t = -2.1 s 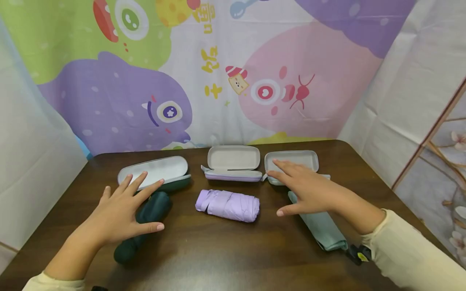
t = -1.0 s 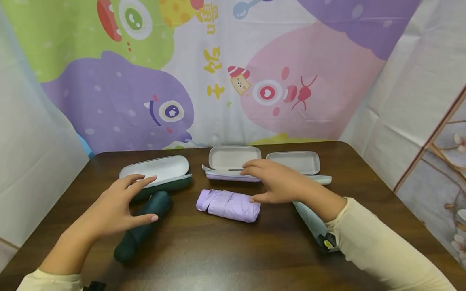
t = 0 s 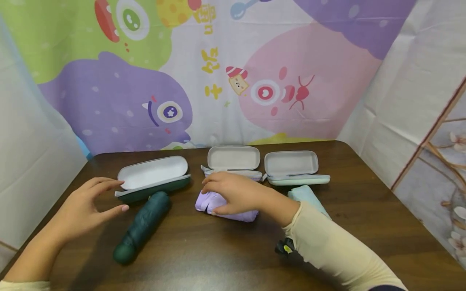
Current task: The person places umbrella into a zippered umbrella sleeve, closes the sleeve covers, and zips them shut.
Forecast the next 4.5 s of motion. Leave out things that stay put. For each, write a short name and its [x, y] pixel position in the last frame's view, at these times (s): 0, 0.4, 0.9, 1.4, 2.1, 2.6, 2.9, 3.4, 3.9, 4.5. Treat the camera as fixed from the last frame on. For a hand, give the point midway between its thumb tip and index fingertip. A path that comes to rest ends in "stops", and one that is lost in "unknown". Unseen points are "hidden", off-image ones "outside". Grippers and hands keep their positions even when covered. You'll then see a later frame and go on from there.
dark green folded umbrella: [143, 227] [143, 227] [143, 227] [143, 227] [143, 227] [143, 227] [142, 227] [143, 223] [146, 215] [149, 200]
left hand: [131, 195] [126, 189] [123, 180] [123, 175] [127, 173] [128, 172] [127, 174] [125, 175] stops
right hand: [208, 199] [192, 207] [175, 217] [153, 219] [146, 217] [149, 218] [150, 218] [152, 216] [158, 206] [163, 192]

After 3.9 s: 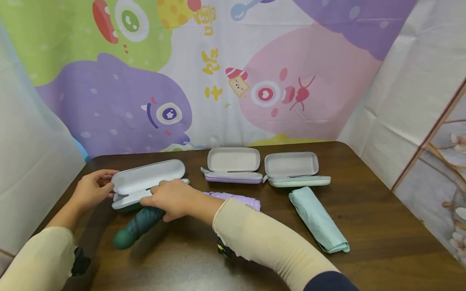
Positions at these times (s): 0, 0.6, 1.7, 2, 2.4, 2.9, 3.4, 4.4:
dark green folded umbrella: [146, 218] [149, 203] [156, 200] [157, 199] [159, 198] [160, 197] [160, 197] hidden
dark green zippered case: [151, 184] [152, 184] [156, 189] [157, 190] [157, 190] [157, 191] [158, 193] [157, 202]
left hand: [120, 178] [122, 177] [127, 179] [127, 179] [128, 179] [131, 179] [135, 185] [142, 194]
right hand: [158, 209] [163, 195] [166, 194] [167, 195] [171, 190] [180, 169] [180, 177] [175, 190]

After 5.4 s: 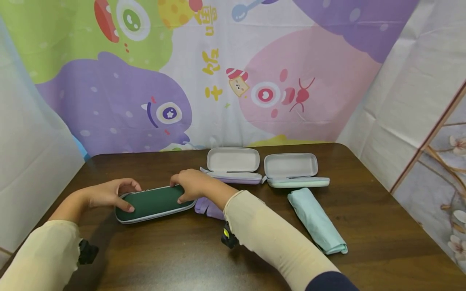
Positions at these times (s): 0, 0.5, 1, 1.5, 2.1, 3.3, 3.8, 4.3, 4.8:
dark green zippered case: [155, 204] [155, 203] [154, 194] [155, 187] [164, 186] [163, 186] [156, 188] [146, 193] [139, 197]
left hand: [140, 198] [139, 197] [138, 189] [144, 186] [153, 188] [153, 189] [144, 190] [132, 193] [123, 195]
right hand: [175, 192] [177, 193] [176, 185] [170, 175] [168, 171] [170, 173] [185, 173] [186, 177] [186, 183]

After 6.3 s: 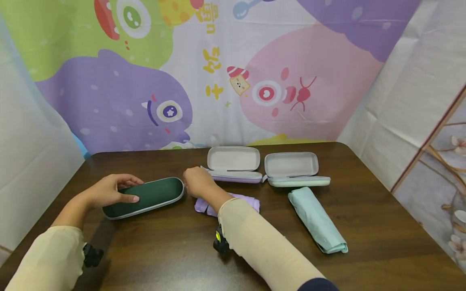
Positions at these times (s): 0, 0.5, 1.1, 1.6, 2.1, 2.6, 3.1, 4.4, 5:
dark green zippered case: [143, 198] [144, 197] [145, 196] [145, 198] [151, 196] [154, 193] [155, 193] [156, 196] [153, 197]
left hand: [145, 189] [146, 187] [148, 186] [149, 187] [154, 186] [155, 183] [155, 184] [153, 191] [152, 196]
right hand: [190, 183] [190, 188] [186, 190] [182, 192] [172, 200] [167, 205] [168, 210] [180, 199] [181, 190]

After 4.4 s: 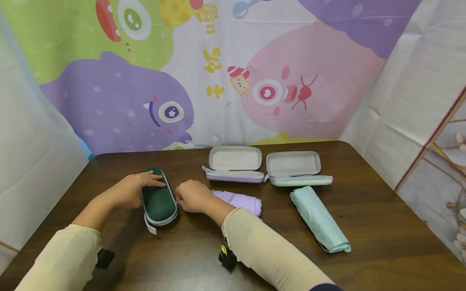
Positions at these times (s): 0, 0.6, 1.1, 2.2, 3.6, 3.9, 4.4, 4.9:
dark green zippered case: [158, 196] [156, 197] [151, 192] [148, 187] stops
left hand: [155, 191] [154, 196] [155, 190] [154, 187] [152, 185] [153, 180] [173, 172] [195, 160]
right hand: [182, 198] [183, 190] [192, 188] [179, 199] [205, 200] [215, 199] [221, 202] [219, 204]

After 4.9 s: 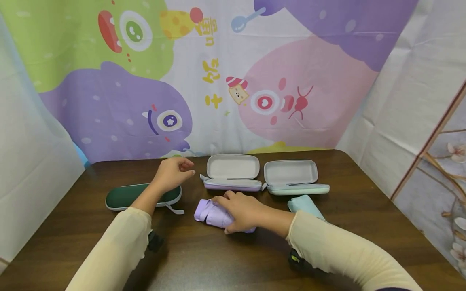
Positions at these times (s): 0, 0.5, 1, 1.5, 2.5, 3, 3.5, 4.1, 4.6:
lavender folded umbrella: [226, 215] [227, 215] [229, 215] [237, 214] [250, 205] [251, 203] [252, 199] [251, 187] [243, 183]
left hand: [193, 167] [202, 165] [205, 164] [206, 164] [213, 157] [211, 162] stops
right hand: [217, 212] [218, 213] [221, 213] [230, 212] [242, 203] [243, 202] [243, 198] [242, 186] [234, 182]

